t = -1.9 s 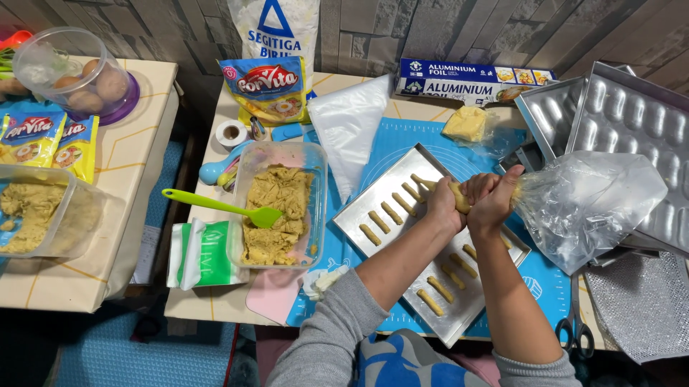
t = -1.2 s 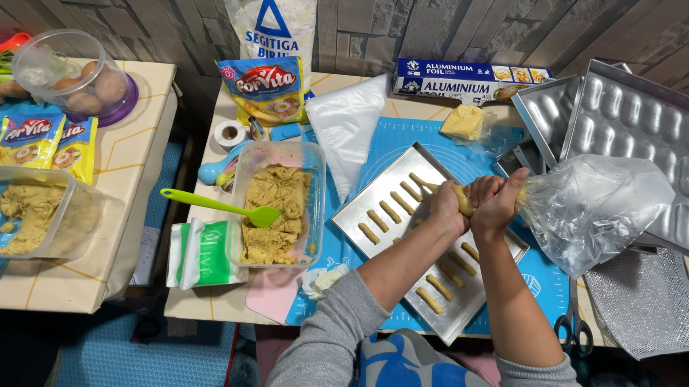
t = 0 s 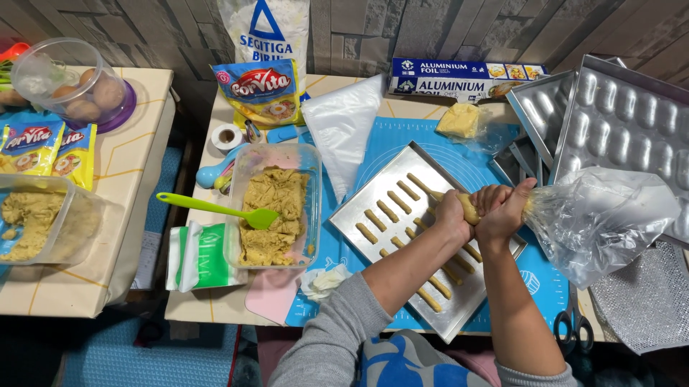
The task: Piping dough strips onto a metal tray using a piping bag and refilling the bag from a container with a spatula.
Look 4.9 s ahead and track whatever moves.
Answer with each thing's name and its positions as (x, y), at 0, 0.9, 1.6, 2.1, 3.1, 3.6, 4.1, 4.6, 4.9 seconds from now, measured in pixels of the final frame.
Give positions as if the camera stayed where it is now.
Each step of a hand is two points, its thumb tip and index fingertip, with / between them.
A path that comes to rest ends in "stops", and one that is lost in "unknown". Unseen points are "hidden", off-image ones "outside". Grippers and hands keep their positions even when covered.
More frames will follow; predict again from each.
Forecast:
clear plastic piping bag with dough: (551, 207) (552, 210) (549, 210) (550, 213) (568, 218) (573, 220) (565, 209) (555, 208) (550, 208)
lime green spatula: (220, 209) (220, 209) (223, 212) (352, 208) (435, 171) (440, 169) (419, 188) (422, 194) (422, 195)
left hand: (460, 193)/(467, 200) (370, 253)/(394, 245) (187, 206)/(182, 195) (329, 221)/(328, 205) (442, 168)/(446, 152) (441, 165)/(448, 151) (413, 174)/(426, 182) (410, 173)/(422, 186) (410, 176)/(420, 188)
right hand: (536, 185)/(493, 214) (532, 180)/(494, 215) (531, 182)/(492, 216) (534, 186)/(493, 219) (557, 196)/(510, 225) (566, 198)/(518, 225) (551, 185)/(505, 212) (540, 183)/(497, 213) (533, 183)/(492, 214)

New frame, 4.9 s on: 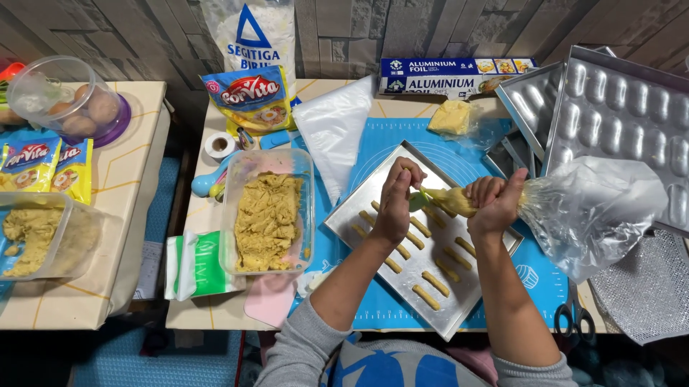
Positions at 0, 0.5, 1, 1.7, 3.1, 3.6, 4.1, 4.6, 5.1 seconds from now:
clear plastic piping bag with dough: (544, 199) (542, 198) (576, 214) (587, 230) (494, 247) (544, 261) (528, 189) (516, 182) (515, 182)
lime green spatula: (415, 191) (267, 218) (214, 219) (206, 216) stops
left hand: (401, 173)/(412, 184) (219, 269)/(239, 263) (162, 211)/(181, 207) (367, 248)/(374, 238) (427, 198)/(414, 198) (482, 203)/(484, 210) (468, 152)/(472, 161) (460, 145)/(466, 154) (459, 145)/(466, 156)
right hand: (526, 174)/(487, 207) (523, 173)/(486, 208) (579, 187)/(530, 220) (595, 210)/(538, 241) (452, 227)/(456, 226) (553, 235)/(498, 251) (513, 151)/(472, 181) (505, 146)/(467, 175) (502, 146)/(465, 176)

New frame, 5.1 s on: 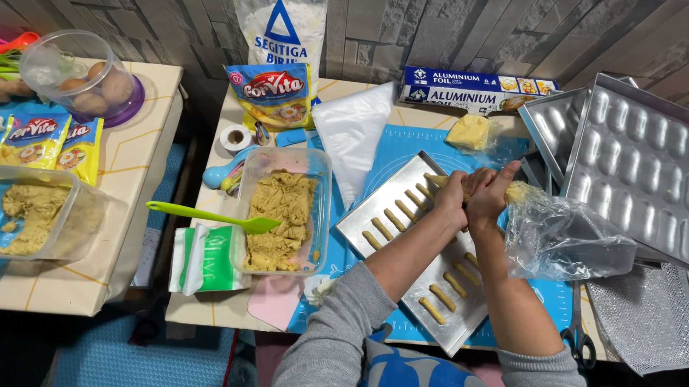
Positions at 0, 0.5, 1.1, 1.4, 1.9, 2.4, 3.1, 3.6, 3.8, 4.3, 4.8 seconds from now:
clear plastic piping bag with dough: (527, 204) (530, 205) (537, 208) (540, 210) (544, 214) (543, 217) (547, 218) (544, 216) (543, 216) (544, 220) (549, 224)
lime green spatula: (216, 216) (216, 216) (216, 216) (216, 216) (216, 216) (216, 216) (216, 216) (209, 211) (219, 214) (437, 175) (447, 164)
left hand: (474, 162)/(479, 173) (475, 163)/(481, 175) (475, 167)/(483, 179) (477, 168)/(486, 181) (477, 172)/(488, 186) (475, 176)/(486, 190) (409, 240)/(432, 226) (178, 201)/(158, 186) (194, 201)/(197, 193) (441, 167)/(447, 157) (455, 160)/(459, 150)
right hand: (518, 168)/(477, 194) (525, 171)/(481, 194) (529, 173)/(486, 198) (532, 177)/(489, 200) (537, 184)/(494, 206) (537, 187)/(495, 208) (530, 180)/(490, 210) (529, 181)/(489, 209) (527, 179)/(488, 210) (528, 183)/(489, 211) (533, 187)/(492, 213)

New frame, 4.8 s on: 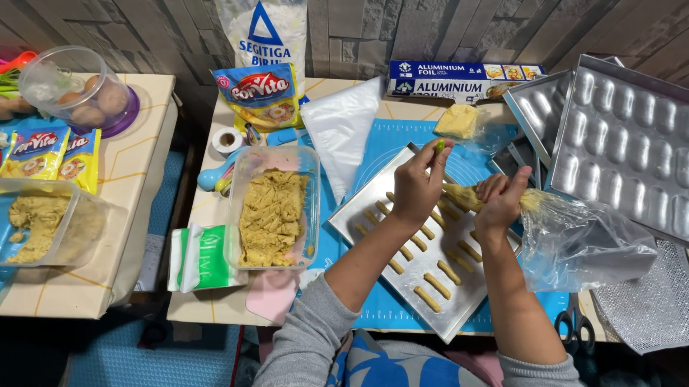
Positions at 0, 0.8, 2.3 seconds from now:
clear plastic piping bag with dough: (546, 210) (564, 218) (540, 201)
lime green spatula: (439, 156) (446, 158) (428, 178)
left hand: (446, 151)/(449, 140) (456, 159)/(459, 148) (408, 149)/(421, 176)
right hand: (528, 174)/(489, 203) (554, 185)/(510, 210) (519, 162)/(484, 195)

